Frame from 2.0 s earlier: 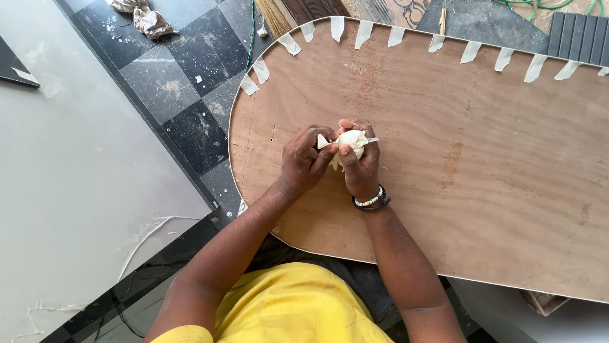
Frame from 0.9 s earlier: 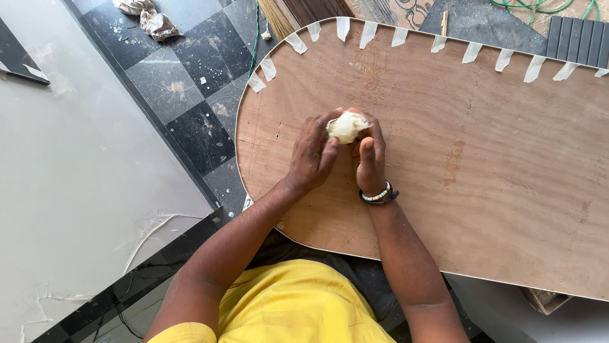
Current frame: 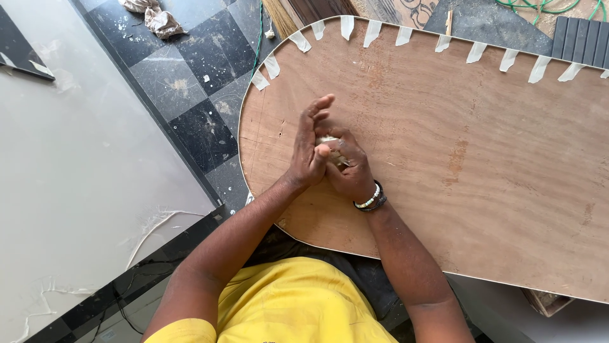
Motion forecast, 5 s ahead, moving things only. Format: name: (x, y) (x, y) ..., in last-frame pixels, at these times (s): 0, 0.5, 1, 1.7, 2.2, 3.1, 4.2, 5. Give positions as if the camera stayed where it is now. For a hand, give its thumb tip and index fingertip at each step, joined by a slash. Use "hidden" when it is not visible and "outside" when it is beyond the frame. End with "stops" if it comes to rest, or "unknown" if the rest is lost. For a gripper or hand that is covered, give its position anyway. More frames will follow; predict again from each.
ball of crumpled masking tape: (332, 149) (337, 157) (334, 167) (326, 171) (330, 161) (331, 156) (334, 156) (303, 127)
left hand: (325, 142)/(318, 97) (329, 156)/(335, 108) (336, 161)/(341, 126) (259, 124)/(240, 107) (257, 115)/(256, 119) (267, 111)/(250, 95) (272, 91)/(264, 89) (267, 88)/(258, 90)
right hand: (319, 157)/(319, 146) (321, 156)/(325, 149) (339, 146)/(331, 154) (329, 149)/(327, 157) (334, 140)/(331, 148) (328, 144)/(325, 150) (332, 143)/(328, 150) (298, 114)/(296, 122)

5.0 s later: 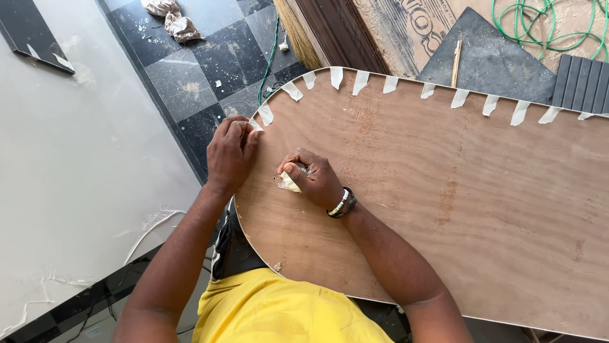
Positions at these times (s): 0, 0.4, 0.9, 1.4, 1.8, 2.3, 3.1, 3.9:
strip of masking tape: (255, 126) (253, 123) (242, 119) (239, 116) (244, 121) (236, 118) (242, 120) (243, 119)
left hand: (257, 132)/(248, 132) (255, 128)/(250, 129) (232, 116)/(237, 118) (214, 117)/(231, 118) (251, 121)/(253, 112) (249, 115)/(253, 116) (249, 113)/(257, 125) (250, 114)/(255, 125)

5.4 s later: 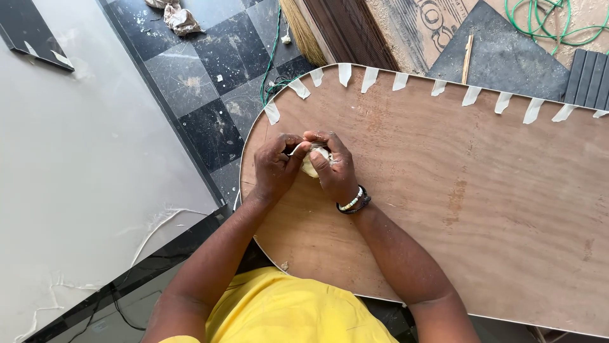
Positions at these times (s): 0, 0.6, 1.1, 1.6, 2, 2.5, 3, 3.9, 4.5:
ball of crumpled masking tape: (313, 163) (315, 161) (321, 153) (315, 143) (309, 142) (309, 152) (299, 155) (288, 144) (316, 140)
strip of masking tape: (294, 151) (298, 154) (313, 147) hidden hidden hidden hidden hidden hidden
left hand: (307, 143)/(300, 142) (316, 154)/(308, 144) (332, 179)/(319, 136) (323, 157)/(313, 125) (306, 148)/(307, 124) (328, 172)/(316, 129) (317, 156)/(309, 137) (281, 149)/(294, 131) (297, 124)/(292, 101)
right hand: (314, 152)/(309, 136) (321, 146)/(313, 140) (334, 137)/(324, 132) (334, 150)/(316, 123) (317, 150)/(313, 122) (325, 148)/(315, 130) (329, 153)/(303, 137) (309, 162)/(302, 131) (319, 147)/(317, 125)

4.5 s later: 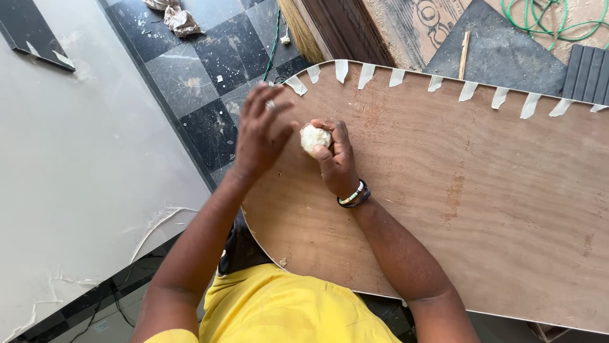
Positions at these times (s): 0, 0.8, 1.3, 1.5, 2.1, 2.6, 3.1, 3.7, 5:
strip of masking tape: (271, 111) (271, 111) (272, 109) (272, 108) (272, 108) (269, 109) (268, 109) (260, 104) (262, 108)
left hand: (296, 125)/(291, 102) (280, 118)/(267, 94) (269, 117)/(263, 98) (268, 117)/(263, 101) (263, 104)/(263, 98) (272, 114)/(263, 116) (266, 118)/(259, 118) (250, 108)/(250, 112) (270, 112)/(259, 108)

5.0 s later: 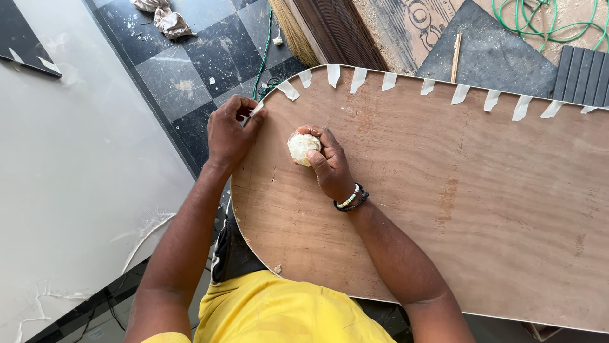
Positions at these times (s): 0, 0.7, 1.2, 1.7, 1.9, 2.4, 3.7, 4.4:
ball of crumpled masking tape: (304, 149) (304, 149) (305, 149) (305, 150) (305, 149) (305, 146) (305, 138) (305, 130)
strip of masking tape: (256, 110) (255, 98) (254, 100) (253, 101) (253, 100) (207, 115) (311, 115) hidden
left hand: (264, 113)/(254, 109) (260, 99)/(263, 107) (262, 106)/(266, 105) (250, 100)/(254, 106) (245, 98)/(250, 101) (202, 115)/(210, 119) (306, 152)/(304, 123) (303, 143)/(300, 120)
right hand: (310, 151)/(301, 132) (311, 151)/(302, 133) (312, 151)/(302, 133) (312, 152)/(302, 133) (312, 152)/(302, 133) (312, 149)/(302, 130) (317, 149)/(322, 114) (308, 159)/(312, 114)

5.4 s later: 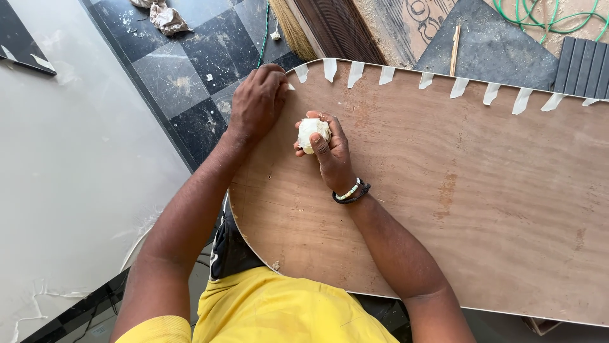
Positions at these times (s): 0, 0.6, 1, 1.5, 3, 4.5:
strip of masking tape: (288, 86) (273, 71) (268, 66) (273, 71) (308, 108) hidden
left hand: (286, 81)/(281, 82) (283, 82)/(271, 89) (277, 70)/(278, 82) (282, 77)/(274, 91) (316, 113)/(302, 105) (317, 121)/(321, 121)
right hand: (317, 135)/(310, 115) (314, 136)/(308, 117) (314, 136)/(309, 117) (313, 139)/(309, 118) (311, 143)/(314, 112) (348, 123)/(300, 116)

